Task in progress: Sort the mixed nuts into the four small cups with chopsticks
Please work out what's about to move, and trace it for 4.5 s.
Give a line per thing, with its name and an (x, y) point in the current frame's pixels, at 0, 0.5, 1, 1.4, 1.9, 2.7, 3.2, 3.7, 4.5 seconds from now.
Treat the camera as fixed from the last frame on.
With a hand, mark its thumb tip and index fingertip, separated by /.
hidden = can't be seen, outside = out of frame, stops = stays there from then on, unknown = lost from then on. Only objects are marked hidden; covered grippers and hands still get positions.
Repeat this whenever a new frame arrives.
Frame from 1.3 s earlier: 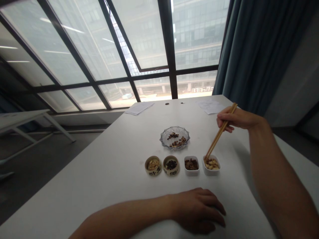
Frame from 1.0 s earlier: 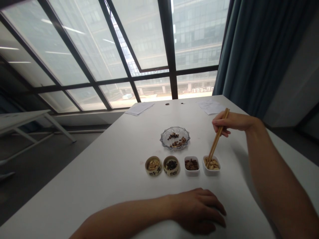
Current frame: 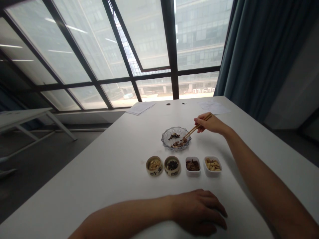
pair of wooden chopsticks: (197, 126) (197, 127) (199, 124) (206, 133) (204, 129) (195, 126) (194, 126) (194, 126) (196, 124)
right hand: (191, 120)/(195, 125) (190, 119)/(195, 127) (195, 110)/(199, 121) (203, 115)/(207, 126) (203, 113)/(205, 124) (190, 118)/(194, 125) (188, 120)/(192, 126) (188, 118)/(193, 126) (197, 110)/(197, 122)

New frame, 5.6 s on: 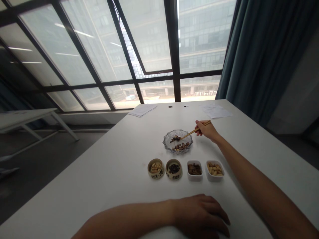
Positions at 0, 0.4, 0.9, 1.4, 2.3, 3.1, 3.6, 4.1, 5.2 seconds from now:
pair of wooden chopsticks: (196, 129) (196, 132) (195, 134) (197, 131) (192, 144) (191, 134) (192, 134) (192, 133) (194, 132)
right hand: (193, 120)/(195, 128) (198, 122)/(198, 130) (197, 124)/(197, 132) (201, 122)/(200, 129) (193, 131)/(194, 139) (194, 127)/(193, 132) (195, 125)/(195, 132) (196, 125)/(195, 131) (198, 124)/(196, 129)

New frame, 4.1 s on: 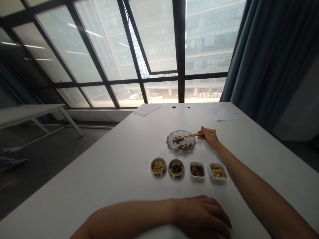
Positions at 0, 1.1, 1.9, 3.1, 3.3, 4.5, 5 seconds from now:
pair of wooden chopsticks: (196, 135) (198, 133) (197, 135) (194, 145) (192, 147) (193, 134) (194, 135)
right hand: (201, 126)/(199, 133) (203, 126)/(200, 131) (201, 127)/(199, 133) (197, 130)/(196, 139) (195, 132)/(195, 140) (195, 128)/(194, 134) (197, 127)/(195, 134)

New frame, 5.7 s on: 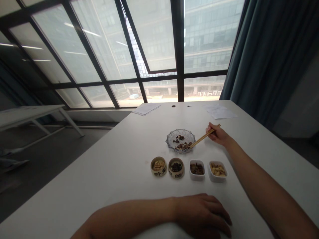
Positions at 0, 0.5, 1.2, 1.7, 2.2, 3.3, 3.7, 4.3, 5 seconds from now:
pair of wooden chopsticks: (205, 136) (207, 147) (200, 133) (197, 136) (197, 136) (200, 132) stops
right hand: (208, 123)/(210, 130) (206, 131)/(209, 138) (206, 122)/(207, 129) (199, 126)/(200, 132) (201, 125)/(200, 132) (206, 119)/(206, 129) (203, 123)/(201, 130) (202, 124)/(201, 131) (204, 123)/(203, 130)

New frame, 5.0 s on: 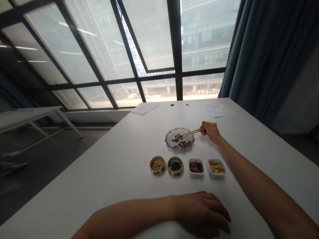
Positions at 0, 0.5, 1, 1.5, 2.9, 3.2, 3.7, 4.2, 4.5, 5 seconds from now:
right hand: (203, 122)/(201, 128) (200, 122)/(199, 129) (202, 121)/(201, 128) (199, 122)/(199, 130) (195, 125)/(197, 132) (198, 124)/(198, 130) (197, 124)/(197, 131) (198, 123)/(197, 131) (199, 122)/(198, 130) (203, 119)/(202, 128)

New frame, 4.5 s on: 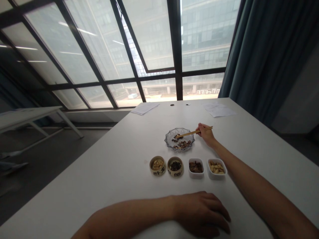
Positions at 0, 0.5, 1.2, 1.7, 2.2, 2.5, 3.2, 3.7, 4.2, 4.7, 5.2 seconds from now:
pair of wooden chopsticks: (195, 132) (196, 132) (195, 129) (197, 128) (195, 130) (196, 130) (180, 142) (194, 125) (198, 129) (202, 127) (207, 141)
right hand: (199, 123)/(197, 131) (202, 119)/(202, 128) (203, 116)/(201, 126) (200, 120)/(199, 126) (195, 124)/(195, 130) (198, 121)/(198, 128) (181, 130)/(182, 137) (198, 115)/(197, 122) (198, 120)/(200, 127) (207, 114)/(206, 123) (207, 124)/(208, 133)

